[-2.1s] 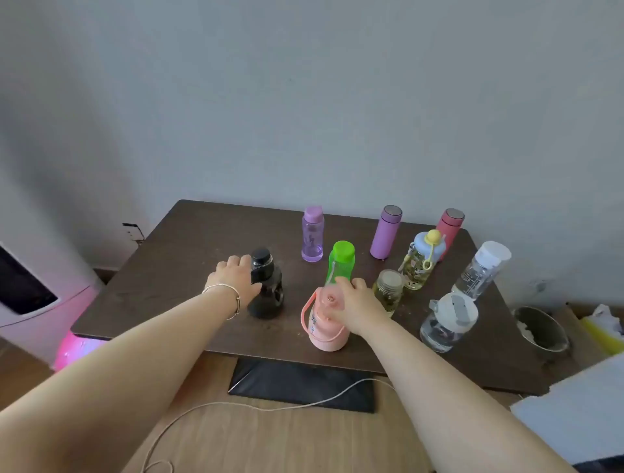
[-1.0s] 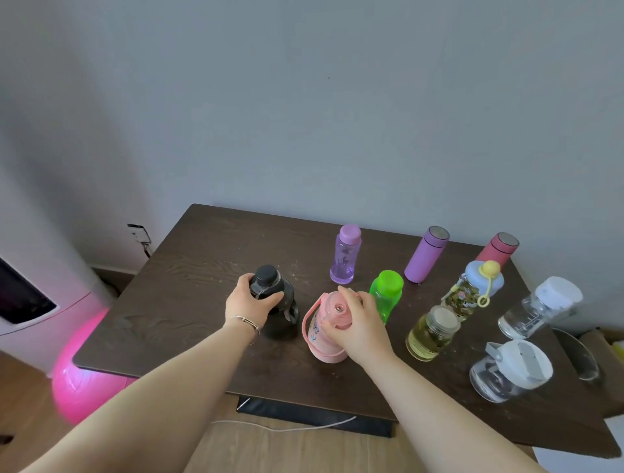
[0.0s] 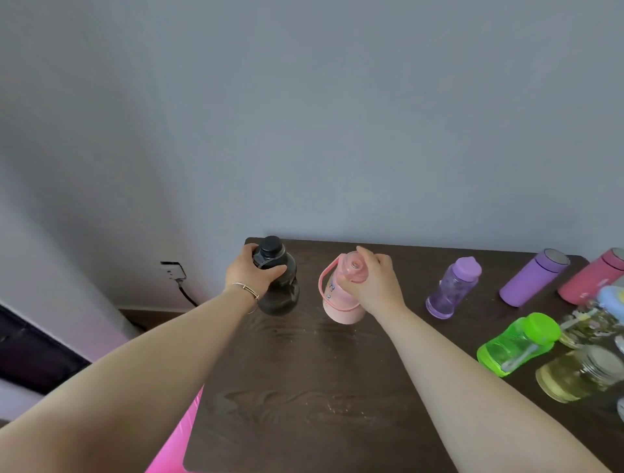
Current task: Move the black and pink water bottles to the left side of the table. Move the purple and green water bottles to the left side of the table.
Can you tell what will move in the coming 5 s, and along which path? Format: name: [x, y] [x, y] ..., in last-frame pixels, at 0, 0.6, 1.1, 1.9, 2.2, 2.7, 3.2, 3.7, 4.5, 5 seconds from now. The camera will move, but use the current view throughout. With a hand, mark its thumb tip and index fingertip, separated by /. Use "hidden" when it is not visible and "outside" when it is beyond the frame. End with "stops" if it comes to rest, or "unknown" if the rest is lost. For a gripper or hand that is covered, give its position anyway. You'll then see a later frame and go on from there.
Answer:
black water jug: [277, 278] [275, 232] stops
light pink jug with handle: [344, 289] [324, 242] [320, 237] stops
left hand: [283, 265]/[261, 247] [281, 223]/[263, 212] [282, 220]/[266, 210] [275, 233]/[263, 207] [272, 249]/[266, 215] [310, 284]/[308, 241] [393, 301]/[388, 258] [454, 308]/[448, 265] [474, 290]/[452, 261] [477, 291]/[456, 265]
right hand: [341, 281]/[358, 248] [320, 230]/[332, 210] [314, 225]/[327, 205] [315, 230]/[327, 211] [329, 246]/[331, 223] [377, 284]/[390, 252] [478, 317]/[495, 286] [535, 338]/[556, 309] [519, 335]/[543, 313] [521, 339]/[544, 315]

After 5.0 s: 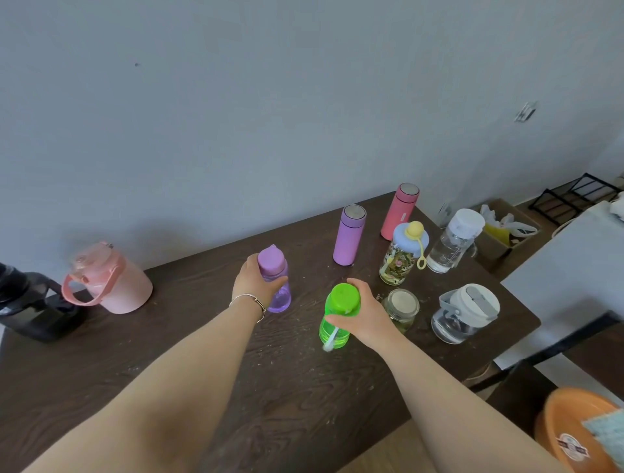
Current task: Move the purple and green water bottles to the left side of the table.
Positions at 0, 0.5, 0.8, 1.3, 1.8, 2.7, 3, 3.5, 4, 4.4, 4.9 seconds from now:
translucent purple bottle: [276, 279] [272, 284] [259, 296] [192, 334] [53, 380] [10, 363] [19, 357] [23, 357] [29, 351] stops
green bottle: [338, 316] [339, 317] [335, 312] [278, 308] [174, 329] [107, 323] [115, 322] [117, 321] [119, 321] [120, 320] [122, 325]
left hand: [286, 280]/[262, 258] [283, 283]/[259, 262] [271, 294]/[243, 273] [202, 333]/[169, 313] [47, 382]/[14, 361] outside [5, 357]/outside [12, 362]/outside [17, 352]/outside [14, 354]/outside outside
right hand: [326, 319]/[345, 281] [333, 322]/[347, 289] [332, 320]/[342, 287] [271, 322]/[279, 282] [142, 349]/[158, 307] [61, 337]/[78, 302] [71, 335]/[88, 300] [74, 333]/[96, 297] [78, 333]/[100, 299] [80, 333]/[101, 299] [85, 341]/[86, 298]

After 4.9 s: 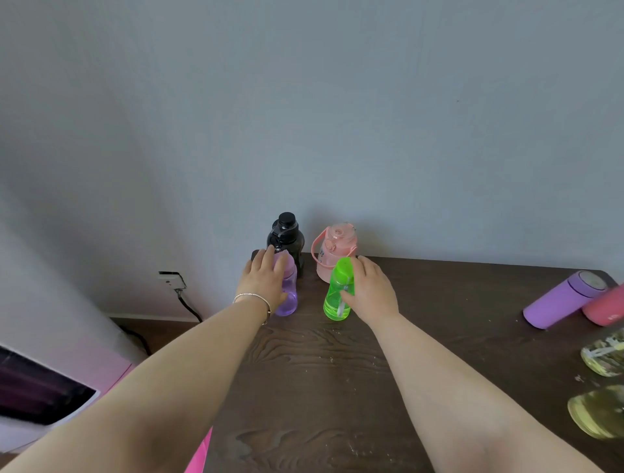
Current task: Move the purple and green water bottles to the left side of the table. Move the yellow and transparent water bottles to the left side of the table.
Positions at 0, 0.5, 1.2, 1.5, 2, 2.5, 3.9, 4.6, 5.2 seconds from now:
glass jar of yellow liquid: [598, 411] [598, 411] [598, 411] [598, 411] [598, 411] [598, 407] [486, 377] [320, 345] [282, 340]
wide clear bottle with grey-white lid: outside outside outside outside outside outside [580, 392] [398, 352] [342, 338]
left hand: [287, 291]/[282, 252] [336, 314]/[335, 270] [550, 393]/[544, 340] outside/[623, 370] outside outside [544, 408]/[511, 351] [339, 363]/[324, 317] [293, 351]/[280, 309]
right hand: [343, 297]/[352, 264] [397, 320]/[414, 287] outside outside outside outside [611, 416]/outside [398, 367]/[420, 328] [335, 348]/[355, 310]

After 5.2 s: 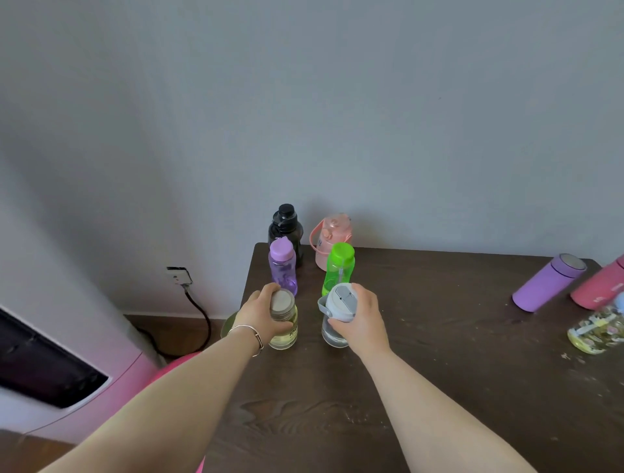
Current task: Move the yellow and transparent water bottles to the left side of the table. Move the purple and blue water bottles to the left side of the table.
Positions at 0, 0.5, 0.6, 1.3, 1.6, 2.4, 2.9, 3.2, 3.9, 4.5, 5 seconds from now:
purple thermos: [548, 283] [548, 283] [548, 283] [548, 283] [548, 283] [548, 283] [548, 283] [548, 283] [550, 281] [553, 283] [545, 304]
patterned bottle with blue and yellow lid: [599, 329] [599, 329] [599, 329] [599, 329] [599, 329] [599, 329] [599, 329] [599, 329] [600, 322] [605, 325] [612, 336]
left hand: [293, 324]/[280, 288] [296, 325]/[286, 288] [296, 324]/[286, 288] [294, 322]/[284, 285] [297, 322]/[288, 282] [421, 331]/[424, 284] [549, 352]/[538, 303] [572, 332]/[560, 286] [568, 290]/[545, 263] [572, 291]/[554, 269] [569, 313]/[545, 286]
right hand: [331, 321]/[349, 287] [324, 326]/[339, 292] [325, 325]/[342, 291] [330, 326]/[344, 289] [335, 326]/[346, 288] [491, 350]/[509, 318] outside outside [612, 305]/outside [617, 309]/outside outside

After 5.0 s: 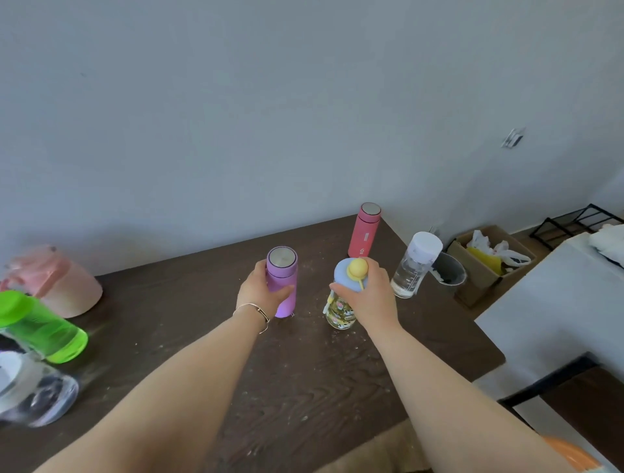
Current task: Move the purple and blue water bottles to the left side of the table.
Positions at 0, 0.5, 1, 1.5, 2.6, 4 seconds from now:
purple thermos: [283, 282] [226, 331] [98, 388] outside outside outside
patterned bottle with blue and yellow lid: [345, 293] [299, 334] [199, 382] outside outside outside
left hand: [291, 288]/[274, 265] [237, 337]/[214, 313] [120, 391]/[93, 363] outside outside outside
right hand: [330, 285]/[354, 263] [280, 328]/[306, 295] [173, 374]/[213, 331] outside/[29, 404] outside [150, 464]/[181, 390]

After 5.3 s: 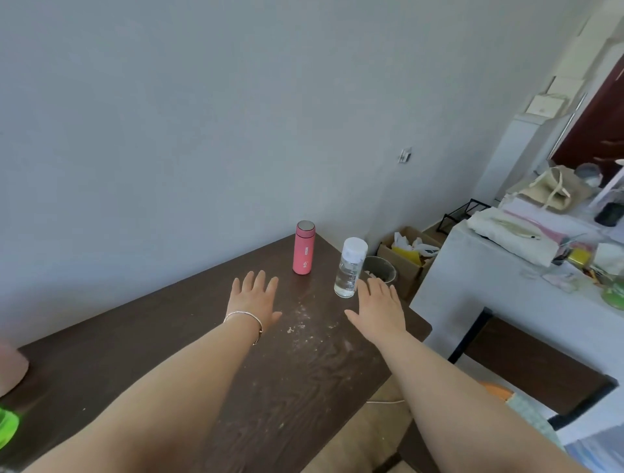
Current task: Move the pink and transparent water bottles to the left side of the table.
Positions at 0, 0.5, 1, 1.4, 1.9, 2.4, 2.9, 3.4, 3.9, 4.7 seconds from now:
pink thermos: [303, 248] [303, 248] [305, 244] [304, 245] [287, 260] [248, 307] [193, 427] outside outside outside
tall clear bottle with white cap: [350, 267] [350, 267] [348, 269] [349, 268] [336, 270] [315, 299] [293, 374] outside outside outside
left hand: [280, 309]/[273, 274] [298, 264]/[288, 238] [313, 248]/[296, 242] [313, 250]/[298, 244] [296, 264]/[281, 256] [260, 316]/[240, 304] [216, 435]/[182, 432] outside outside outside
right hand: [345, 306]/[360, 277] [348, 259]/[359, 236] [342, 262]/[354, 239] [344, 262]/[356, 238] [330, 262]/[343, 238] [310, 292]/[325, 260] [291, 382]/[301, 332] outside/[193, 452] outside outside

